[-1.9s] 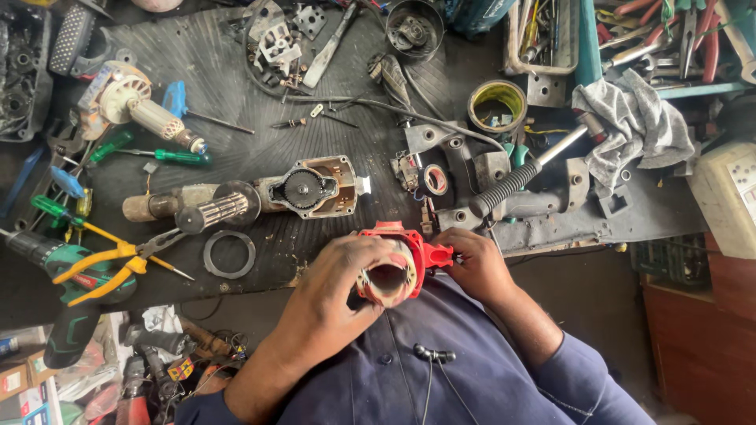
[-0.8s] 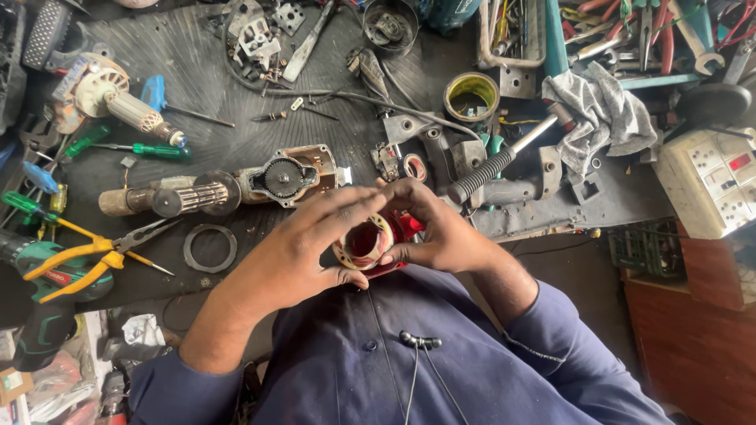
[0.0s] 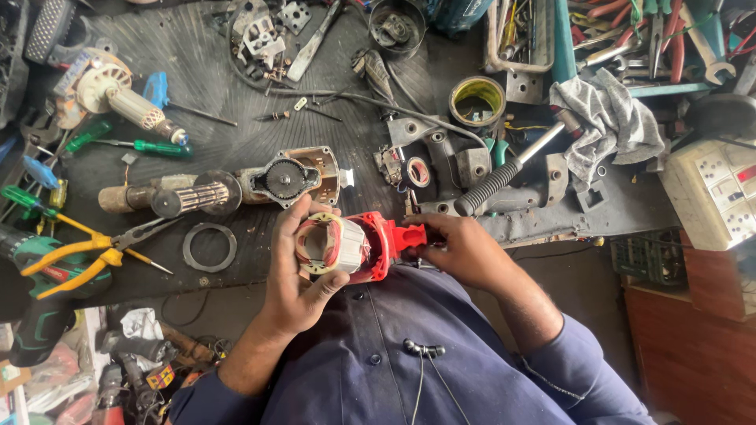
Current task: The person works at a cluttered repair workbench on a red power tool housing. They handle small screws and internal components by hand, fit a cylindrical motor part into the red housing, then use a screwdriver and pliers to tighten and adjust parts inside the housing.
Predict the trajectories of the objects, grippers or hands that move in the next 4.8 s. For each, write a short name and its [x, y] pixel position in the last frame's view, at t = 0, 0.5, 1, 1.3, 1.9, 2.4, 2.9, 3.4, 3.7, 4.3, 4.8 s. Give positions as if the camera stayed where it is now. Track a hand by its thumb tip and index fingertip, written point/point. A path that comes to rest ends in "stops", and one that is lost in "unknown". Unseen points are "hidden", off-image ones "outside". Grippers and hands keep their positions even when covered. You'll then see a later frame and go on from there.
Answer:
red motor housing: [372, 246] [373, 245] [371, 245] [358, 245] [358, 258] [357, 262] [373, 252] [379, 251] [382, 254] [381, 246] [379, 244]
cylindrical motor stator: [330, 246] [352, 258] [371, 257] [370, 250] [374, 260] [369, 262] [371, 252] [381, 255] [384, 261] [380, 248] [377, 245]
left hand: [342, 279]/[303, 197] [385, 305]/[351, 221] [398, 307]/[377, 233] [377, 310]/[343, 202] [386, 299]/[367, 208] [385, 297]/[361, 203] [346, 268]/[352, 204] [372, 267]/[371, 217] [378, 274]/[365, 224] [369, 257]/[364, 214] [366, 248]/[370, 206]
right hand: [418, 251]/[411, 226] [467, 252]/[472, 248] [401, 308]/[385, 221] [401, 277]/[383, 249] [418, 279]/[403, 270] [417, 285]/[396, 268] [392, 309]/[380, 208] [394, 265]/[393, 211] [396, 275]/[392, 218] [388, 251]/[389, 215] [395, 247]/[386, 214]

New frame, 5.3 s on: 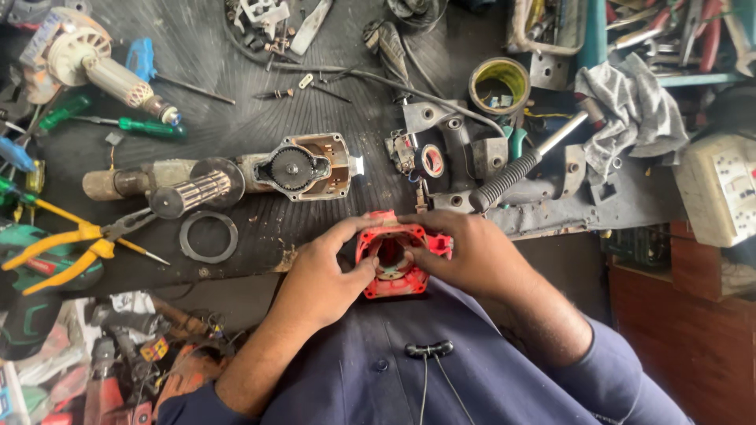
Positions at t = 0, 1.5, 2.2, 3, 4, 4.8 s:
red motor housing: [392, 257] [363, 235] stops
cylindrical motor stator: [391, 257] [362, 233] stops
long dark screw: [331, 93] [331, 93] [331, 93] hidden [344, 83] [338, 102]
long dark screw: [334, 79] [334, 79] hidden hidden hidden [349, 255]
left hand: [375, 262]/[372, 219] [177, 325]/[185, 291] [226, 110]/[234, 88] [322, 83]/[316, 85] [162, 62]/[134, 52] [343, 268]/[335, 260]
right hand: [411, 260]/[406, 219] [399, 242]/[423, 206] [463, 317]/[505, 279] [431, 142]/[441, 125] [337, 103]/[344, 78] [332, 92]/[348, 75]

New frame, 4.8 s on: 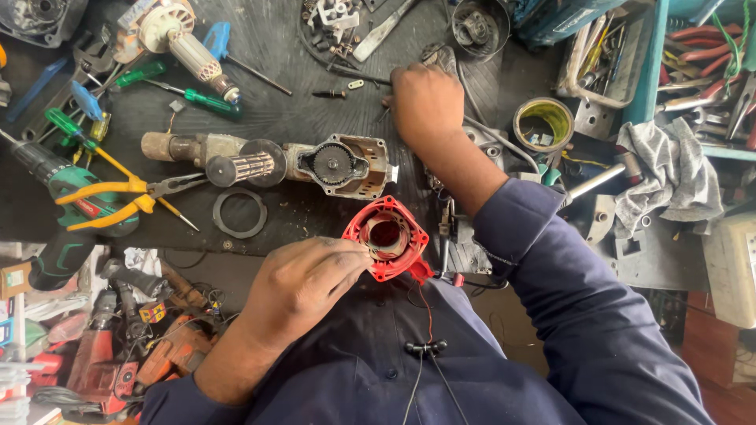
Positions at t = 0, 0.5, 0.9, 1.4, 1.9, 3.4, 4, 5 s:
green-handled reversible screwdriver: [191, 98] [191, 98] [191, 98] [191, 98] [191, 98] [191, 98] [191, 98] [205, 104]
green cordless drill: [83, 203] [83, 203] [83, 203] [83, 203] [83, 203] [59, 171] [97, 205] [82, 193]
yellow-handled pliers: [142, 194] [142, 194] [142, 194] [142, 194] [142, 194] [35, 124] [25, 121] [42, 123]
screwdriver with yellow shaft and green handle: [112, 162] [112, 162] [112, 162] [112, 162] [112, 162] [77, 126] stops
long dark screw: [385, 111] [391, 141] [396, 170] [405, 216] hidden hidden hidden hidden
left hand: [365, 265]/[360, 256] [356, 262]/[351, 252] [371, 275]/[363, 262] [397, 292]/[341, 206] [391, 282]/[346, 202] [157, 220]/[154, 190] outside [209, 123]/[199, 91]
right hand: [382, 101]/[401, 89] [403, 105]/[398, 101] [420, 184]/[424, 169] [418, 233]/[415, 219] [402, 252]/[400, 225] [364, 272]/[396, 209] [378, 272]/[390, 196] [369, 280]/[397, 191]

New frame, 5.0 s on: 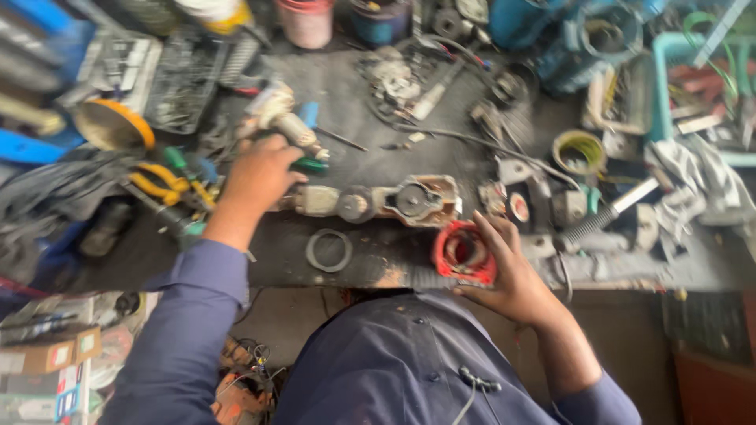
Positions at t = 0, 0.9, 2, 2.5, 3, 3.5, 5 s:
green-handled reversible screwdriver: [301, 164] [394, 231] [473, 275] [490, 282] [474, 265] [476, 268] [469, 282]
left hand: [312, 177]/[306, 153] [417, 236]/[356, 194] [476, 285]/[443, 258] [498, 295]/[491, 287] [473, 275]/[458, 262] [484, 271]/[467, 255] [499, 296]/[489, 276]
right hand: [456, 293]/[475, 214] [489, 274]/[499, 218] [559, 285]/[557, 275] [523, 284]/[513, 280] [546, 273]/[543, 267] [524, 273]/[530, 270] [465, 291]/[482, 213]

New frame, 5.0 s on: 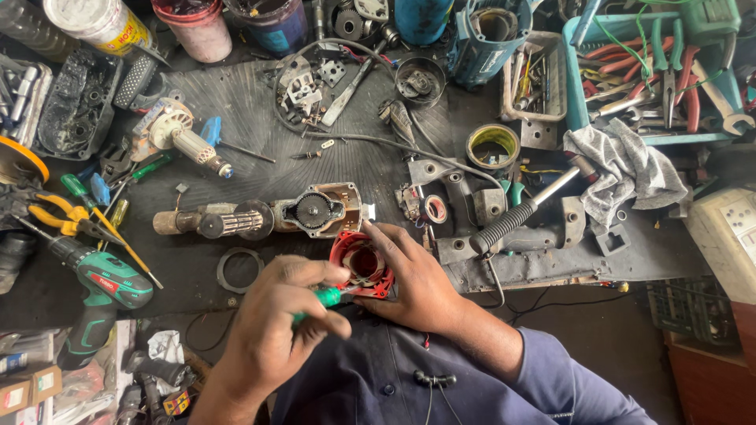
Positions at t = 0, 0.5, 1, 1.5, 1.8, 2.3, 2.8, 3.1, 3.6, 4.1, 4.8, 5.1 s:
green-handled reversible screwdriver: [324, 299] [348, 305] [333, 288] [348, 307] [365, 314] [363, 328] [353, 309] [342, 310] [341, 311] [330, 296] [358, 302] [352, 326]
left hand: [348, 313]/[321, 293] [357, 319]/[346, 278] [359, 291]/[356, 281] [373, 314]/[373, 293] [365, 296]/[396, 317] [359, 291]/[376, 322] [334, 289]/[368, 308] [351, 337]/[353, 291] [334, 342]/[355, 290] [338, 311]/[357, 311] [364, 317]/[371, 297] [362, 330]/[369, 329]
right hand: [362, 305]/[367, 219] [367, 304]/[365, 219] [364, 305]/[366, 221] [366, 306]/[373, 215] [363, 312]/[373, 213] [369, 288]/[368, 213] [367, 303]/[371, 215] [367, 309]/[372, 216] [366, 307]/[372, 216] [367, 304]/[368, 215] [371, 303]/[369, 216] [369, 298]/[368, 215]

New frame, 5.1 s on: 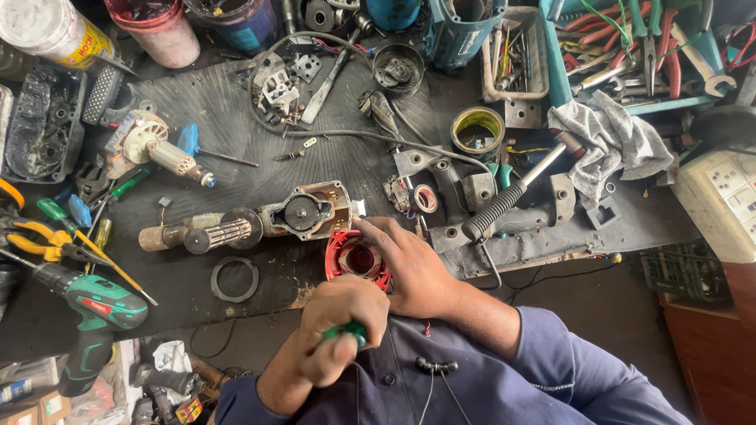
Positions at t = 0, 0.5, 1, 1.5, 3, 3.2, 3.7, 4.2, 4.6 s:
red motor housing: [357, 257] [358, 260] [356, 261] [358, 264] [354, 242] [354, 240] [352, 248] [353, 258] [357, 268]
cylindrical motor stator: [359, 259] [360, 260] [359, 261] hidden [356, 240] [355, 239] [354, 246] [352, 257] [356, 265]
green-handled reversible screwdriver: [350, 332] hidden hidden hidden [356, 281] [357, 288] [343, 293] [325, 299] [343, 312]
left hand: [360, 334]/[367, 333] [346, 296]/[343, 332] [384, 344]/[380, 355] [340, 287]/[346, 304] [369, 357]/[369, 349] [356, 379]/[358, 362] [342, 306]/[350, 306] [346, 303]/[345, 288] [349, 312]/[351, 300]
right hand: [366, 296]/[357, 214] [363, 303]/[357, 216] [362, 302]/[357, 216] [363, 300]/[357, 214] [351, 295]/[362, 223] [353, 295]/[361, 225] [355, 291]/[358, 220] [436, 286]/[435, 277] [480, 273]/[485, 269]

